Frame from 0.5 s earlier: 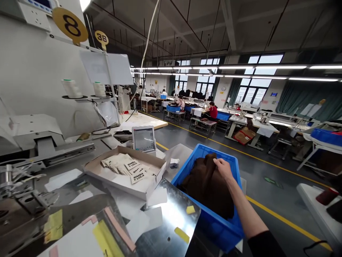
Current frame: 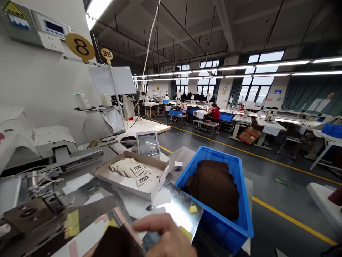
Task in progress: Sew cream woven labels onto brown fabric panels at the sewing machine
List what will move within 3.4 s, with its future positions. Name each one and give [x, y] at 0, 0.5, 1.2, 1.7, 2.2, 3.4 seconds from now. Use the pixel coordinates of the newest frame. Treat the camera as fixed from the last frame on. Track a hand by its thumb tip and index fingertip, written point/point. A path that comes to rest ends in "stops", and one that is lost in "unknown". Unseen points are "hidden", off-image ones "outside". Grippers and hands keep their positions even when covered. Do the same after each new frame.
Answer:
brown fabric panel: [118, 243] outside hidden hidden hidden hidden

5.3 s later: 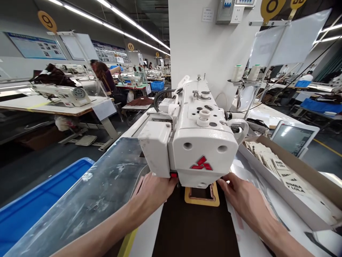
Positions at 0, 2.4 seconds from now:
brown fabric panel: [197, 221] [200, 207]
right hand: [224, 181]/[224, 187] [234, 247]/[225, 221]

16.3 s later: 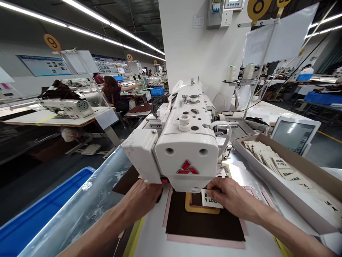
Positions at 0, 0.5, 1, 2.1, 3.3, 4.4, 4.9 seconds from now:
brown fabric panel: [203, 216] [203, 216] [203, 216] [203, 216] [194, 217] [191, 215] [190, 215]
cream woven label: [212, 198] [204, 199] [198, 198] [196, 199] [195, 198] stops
left hand: [159, 184]/[165, 188] [163, 197]/[169, 193] [194, 223]/[198, 204] [195, 224]/[198, 206] [191, 219]/[196, 202] [188, 221]/[193, 203] [187, 221]/[193, 205]
right hand: [212, 192]/[213, 198] [205, 191]/[204, 196] [201, 190]/[201, 197] [200, 201]/[199, 202] [202, 224]/[195, 203] [199, 228]/[192, 200] [199, 227]/[192, 201]

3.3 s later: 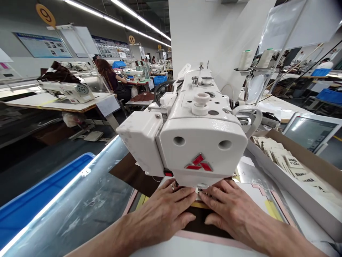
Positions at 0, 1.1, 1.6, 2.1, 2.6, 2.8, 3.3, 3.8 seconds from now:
brown fabric panel: [200, 216] [197, 214] [196, 214] [196, 218] [194, 201] [193, 200] [200, 203] [189, 216]
cream woven label: [198, 193] [196, 194] [196, 194] [197, 194] [200, 191] [201, 190] [203, 187] [203, 187]
left hand: [193, 214]/[200, 197] [190, 216]/[196, 198] [190, 216]/[196, 199] [190, 216]/[198, 202] [185, 205]/[194, 191] [183, 203]/[192, 192] [181, 206]/[190, 191] [168, 217]/[179, 196]
right hand: [205, 219]/[198, 197] [202, 224]/[195, 194] [202, 223]/[195, 195] [202, 224]/[196, 196] [204, 202]/[203, 197] [205, 200]/[204, 197] [215, 202]/[209, 184] [203, 221]/[194, 198]

